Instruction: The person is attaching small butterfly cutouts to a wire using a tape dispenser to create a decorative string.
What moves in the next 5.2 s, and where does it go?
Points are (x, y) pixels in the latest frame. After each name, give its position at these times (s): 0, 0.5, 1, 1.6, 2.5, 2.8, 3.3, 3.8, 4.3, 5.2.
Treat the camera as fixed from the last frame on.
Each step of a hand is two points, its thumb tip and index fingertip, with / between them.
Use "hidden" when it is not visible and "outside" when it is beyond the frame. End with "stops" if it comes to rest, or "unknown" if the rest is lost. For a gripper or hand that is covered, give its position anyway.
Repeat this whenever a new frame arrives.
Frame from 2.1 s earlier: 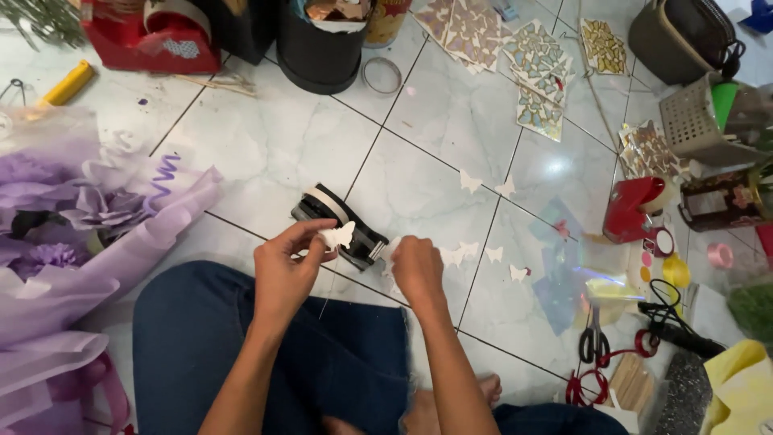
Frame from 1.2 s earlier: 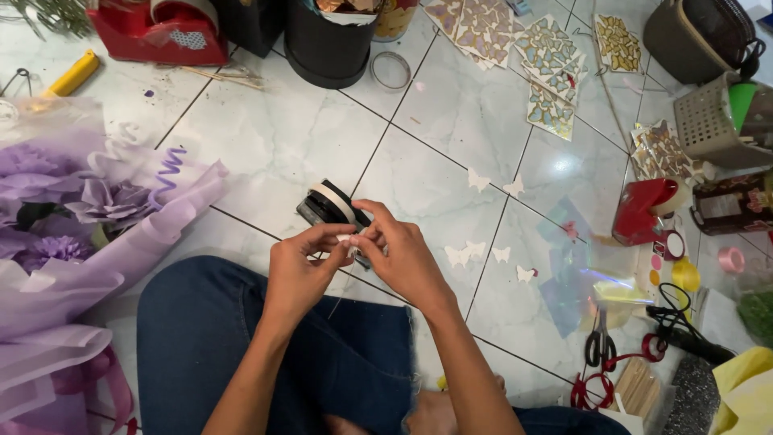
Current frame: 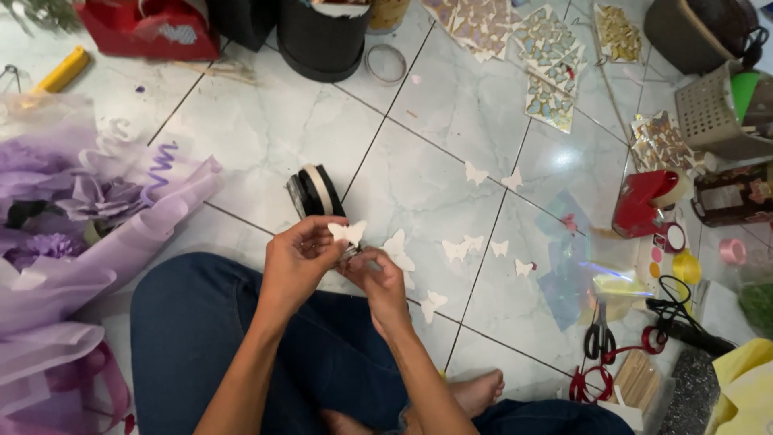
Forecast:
small butterfly cutout with wire: (348, 233) (353, 239) (348, 241) (343, 231) (344, 246) (345, 248) (365, 246) (364, 245) (366, 256) (377, 254)
left hand: (345, 247)/(342, 222) (332, 234)/(347, 228) (334, 235)/(353, 232) (325, 223)/(339, 221) (326, 237)/(336, 258) (328, 239)/(339, 259) (350, 235)/(360, 243) (351, 235)/(361, 243) (358, 248)/(370, 247) (376, 260)/(376, 261)
right hand: (352, 262)/(353, 263) (384, 249)/(383, 213) (350, 239)/(353, 213) (379, 221)/(375, 204) (352, 265)/(364, 253) (367, 267)/(375, 253) (394, 242)/(392, 234) (377, 242)/(375, 239) (378, 257)/(367, 237) (388, 246)/(371, 231)

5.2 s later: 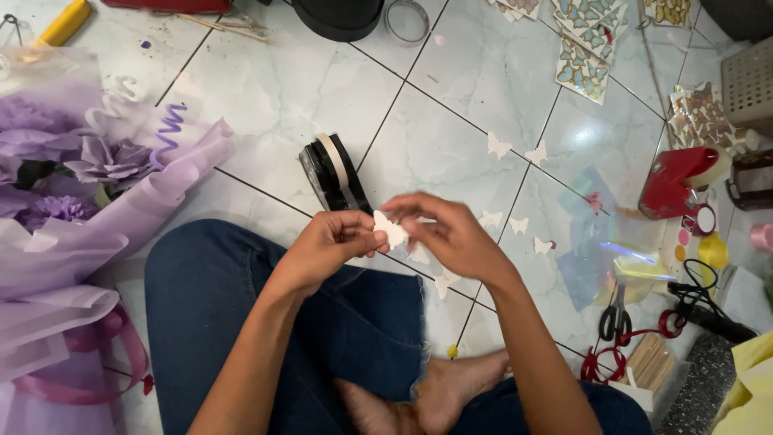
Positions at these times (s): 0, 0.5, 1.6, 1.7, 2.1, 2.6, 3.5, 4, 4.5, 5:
small butterfly cutout with wire: (389, 231) (463, 232) (463, 250) (436, 275) (435, 253) (427, 264) (438, 238) (410, 146) stops
left hand: (388, 237)/(387, 239) (409, 251)/(416, 279) (429, 298)/(441, 294) (410, 276)/(425, 276) (431, 290)/(441, 287) (424, 278)/(435, 276) (400, 255)/(416, 249) (406, 242)/(387, 226) (429, 283)/(429, 280) (414, 235)/(419, 209)
right hand: (401, 223)/(383, 206) (469, 232)/(469, 226) (477, 250)/(473, 254) (446, 272)/(445, 272) (443, 261)/(448, 257) (442, 269)/(427, 273) (422, 253)/(430, 237) (390, 256)/(393, 242) (483, 265)/(471, 294) (483, 252)/(481, 253)

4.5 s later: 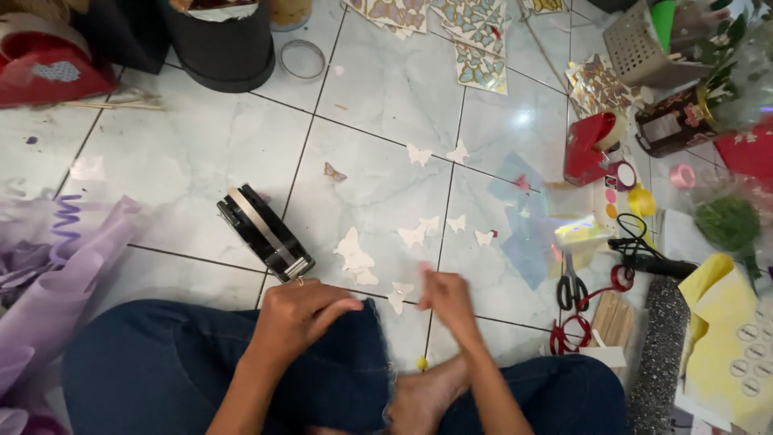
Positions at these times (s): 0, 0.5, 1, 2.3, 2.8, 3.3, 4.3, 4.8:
iridescent butterfly cutout with wire: (412, 236) (411, 233) (314, 258) (204, 250) (207, 265) (230, 263) (234, 257) (230, 267)
left hand: (355, 306)/(356, 302) (332, 263)/(331, 237) (314, 262)/(312, 239) (238, 260)/(216, 229) (266, 266)/(251, 236) (256, 255)/(256, 238) (270, 269)/(255, 233) (284, 274)/(275, 236)
right hand: (426, 270)/(423, 301) (425, 257)/(424, 259) (339, 287)/(343, 292) (330, 259)/(326, 261) (252, 251)/(252, 222) (263, 258)/(265, 229) (337, 255)/(329, 257) (276, 257)/(257, 217)

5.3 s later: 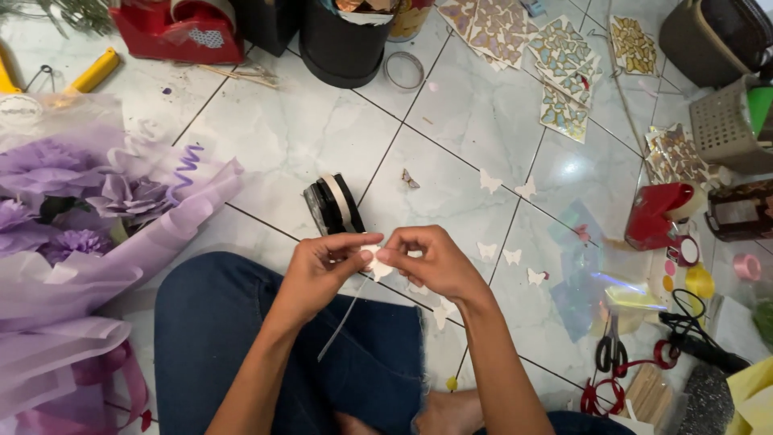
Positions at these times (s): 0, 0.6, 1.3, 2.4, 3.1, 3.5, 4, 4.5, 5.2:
iridescent butterfly cutout with wire: (378, 262) (376, 261) (461, 308) (472, 359) (456, 340) (460, 331) (471, 321) (440, 102) (409, 71)
left hand: (372, 255)/(377, 233) (374, 258)/(365, 227) (424, 325)/(429, 345) (423, 325)/(437, 316) (446, 369)/(452, 370) (446, 360)/(447, 348) (440, 360)/(466, 327) (387, 244)/(396, 249) (395, 249)/(403, 253)
right hand: (379, 255)/(383, 264) (402, 259)/(393, 241) (462, 320)/(471, 301) (464, 352)/(459, 356) (451, 341)/(446, 346) (463, 332)/(447, 314) (451, 327)/(463, 314) (428, 110)/(440, 94) (483, 207)/(501, 209)

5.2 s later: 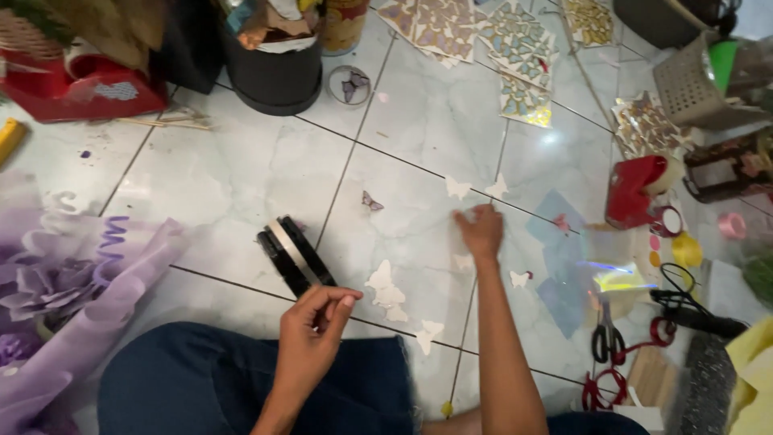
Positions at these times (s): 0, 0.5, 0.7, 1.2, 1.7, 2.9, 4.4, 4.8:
white butterfly cutout with wire: (457, 187) (368, 225) (292, 288) (274, 281) (294, 294) (314, 300) (301, 145) (299, 147)
left hand: (350, 297)/(361, 299) (319, 284)/(283, 239) (279, 286)/(276, 248) (249, 285)/(232, 272) (275, 286)/(287, 277) (288, 293)/(295, 283) (266, 283)/(234, 249) (271, 271)/(258, 250)
right hand: (455, 213)/(473, 211) (397, 254)/(398, 249) (329, 317)/(333, 320) (324, 305)/(324, 302) (363, 291)/(360, 284) (329, 311)/(331, 310) (318, 133)/(329, 143) (357, 79)/(360, 85)

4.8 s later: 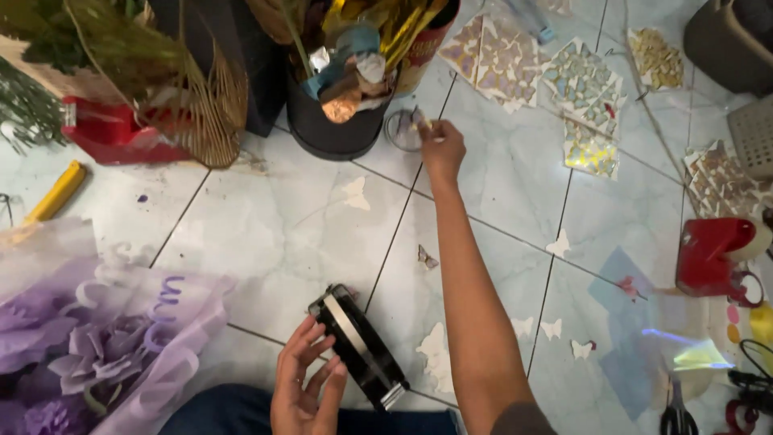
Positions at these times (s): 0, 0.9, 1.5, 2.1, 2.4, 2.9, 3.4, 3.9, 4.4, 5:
black tape dispenser: (358, 347) (358, 347) (358, 347) (358, 347) (349, 360) (358, 403) (358, 403) (351, 375) (357, 408) (357, 408)
iridescent butterfly cutout with wire: (418, 123) (336, 185) stops
white butterfly cutout with wire: (559, 244) (557, 246) (406, 380) (372, 365) (376, 392) (396, 410) (385, 409) (385, 407) (396, 407) (401, 430)
left hand: (338, 360)/(320, 328) (340, 360)/(322, 336) (397, 393)/(390, 370) (358, 397)/(350, 371) (367, 396)/(356, 369) (386, 406)/(378, 370) (386, 407)/(379, 374) (365, 403)/(366, 370) (390, 414)/(383, 365) outside/(406, 384)
right hand: (422, 127)/(423, 133) (549, 250)/(564, 246) (401, 377)/(407, 369) (381, 392)/(383, 384) (393, 422)/(399, 418) (446, 378)/(437, 347) (395, 393)/(407, 366) (392, 396)/(391, 387) (437, 390)/(431, 382) (403, 417)/(395, 378)

